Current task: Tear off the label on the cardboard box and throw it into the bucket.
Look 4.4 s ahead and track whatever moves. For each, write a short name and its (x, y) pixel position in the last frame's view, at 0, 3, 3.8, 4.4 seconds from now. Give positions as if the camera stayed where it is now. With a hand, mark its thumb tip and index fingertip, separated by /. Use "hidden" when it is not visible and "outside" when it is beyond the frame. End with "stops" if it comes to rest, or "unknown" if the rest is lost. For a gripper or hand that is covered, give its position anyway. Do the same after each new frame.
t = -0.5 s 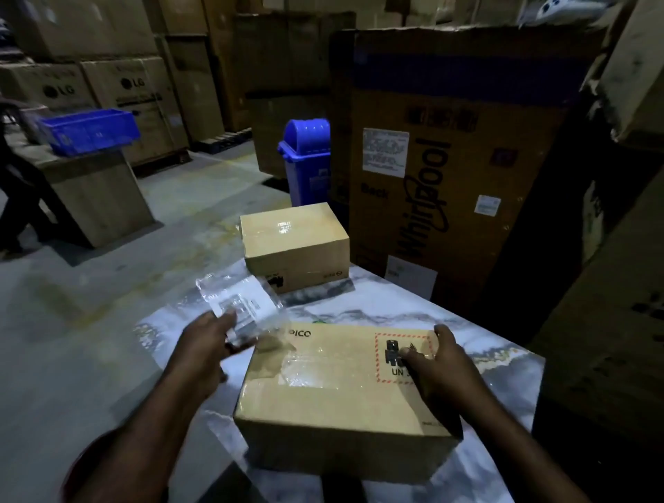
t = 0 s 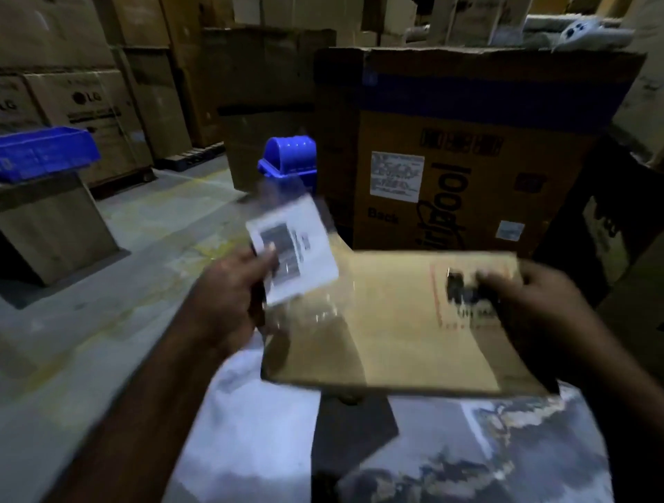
Pico cardboard box: (405, 324) hidden (293, 247) (293, 247)
barcode label with clear tape: (294, 251) outside hidden hidden
left hand: (274, 253)/(292, 247) outside (241, 346)/(234, 314) (644, 437)/(621, 363)
right hand: (478, 274)/(476, 282) outside (307, 360)/(332, 334) outside

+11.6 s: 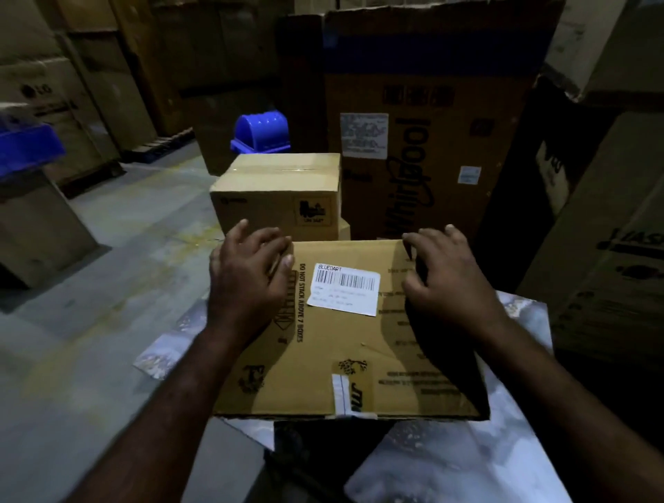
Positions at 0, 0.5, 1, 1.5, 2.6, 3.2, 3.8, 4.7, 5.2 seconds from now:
Dabur Red cardboard box: (351, 332) (343, 325) (348, 324) (378, 329) (364, 298) (358, 290) (344, 286) stops
white Bluedart barcode label: (344, 289) (344, 289) (353, 286) (356, 288) (340, 274) (316, 195) (292, 189) (291, 192) (299, 194)
left hand: (287, 257)/(284, 237) (328, 275)/(325, 260) (342, 264)/(332, 255) (331, 251)/(338, 239) (323, 269)/(331, 266) (307, 191)/(304, 192) (282, 190)/(274, 191) (279, 194)/(272, 196) (290, 197)/(283, 197)
right hand: (407, 268)/(408, 231) (397, 259)/(409, 233) (400, 261)/(412, 234) (402, 266)/(411, 238) (356, 281)/(351, 266) (352, 297)/(366, 297) (322, 257)/(341, 259) (275, 272)/(303, 229) (312, 323)/(349, 297)

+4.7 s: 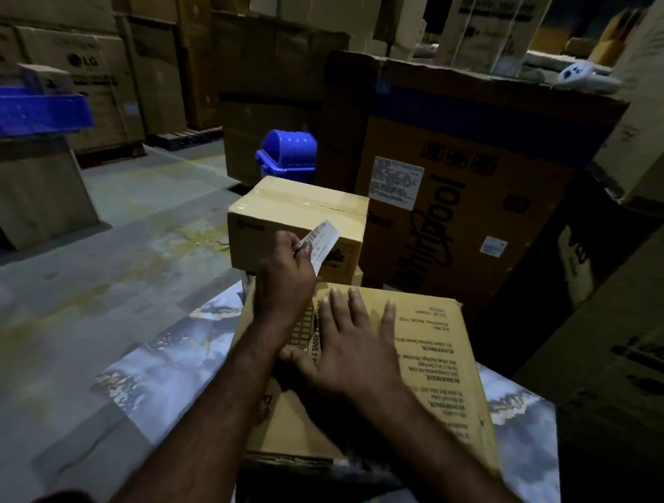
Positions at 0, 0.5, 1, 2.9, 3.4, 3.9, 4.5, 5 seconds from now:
Dabur Red cardboard box: (363, 379) (363, 379) (363, 379) (365, 403) (325, 257) (301, 169) (312, 169) (312, 169)
white Bluedart barcode label: (319, 245) (326, 248) (318, 253) (212, 258) (194, 169) (179, 89) (205, 206) (195, 307)
left hand: (305, 243)/(297, 242) (315, 248)/(308, 245) (310, 251)/(301, 248) (214, 272)/(224, 285) unknown
right hand: (285, 346)/(323, 288) (315, 418)/(358, 379) (284, 438)/(316, 375) (480, 346)/(473, 383) unknown

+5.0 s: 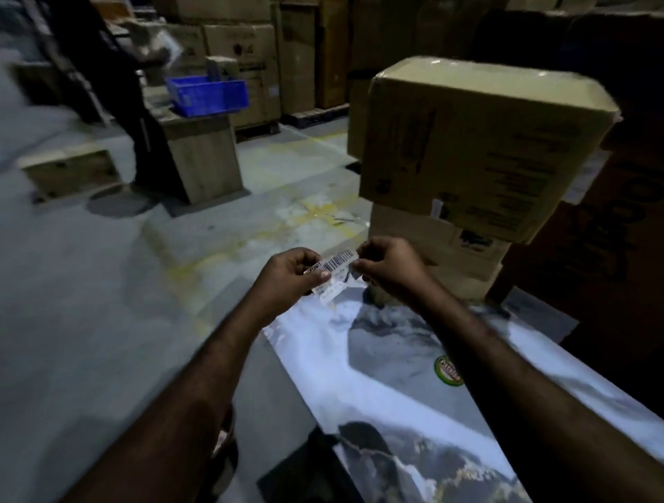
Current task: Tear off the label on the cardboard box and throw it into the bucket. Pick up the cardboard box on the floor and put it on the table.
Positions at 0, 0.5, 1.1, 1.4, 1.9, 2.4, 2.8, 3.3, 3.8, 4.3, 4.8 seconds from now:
white Bluedart barcode label: (335, 273) (241, 331) (199, 403) (210, 421) (212, 438) (214, 441) (214, 441) hidden hidden hidden hidden
left hand: (325, 277)/(321, 270) (206, 340)/(205, 344) (127, 383)/(122, 386) (134, 402)/(135, 408) (153, 419)/(150, 423) (154, 373)/(147, 377) (159, 324)/(153, 307) (387, 320)/(385, 275) outside unknown
right hand: (354, 266)/(356, 259) (249, 321)/(246, 317) (188, 368)/(184, 368) (187, 388)/(187, 387) (198, 409)/(200, 409) (183, 375)/(194, 371) (182, 300)/(196, 280) (521, 355)/(566, 336) unknown

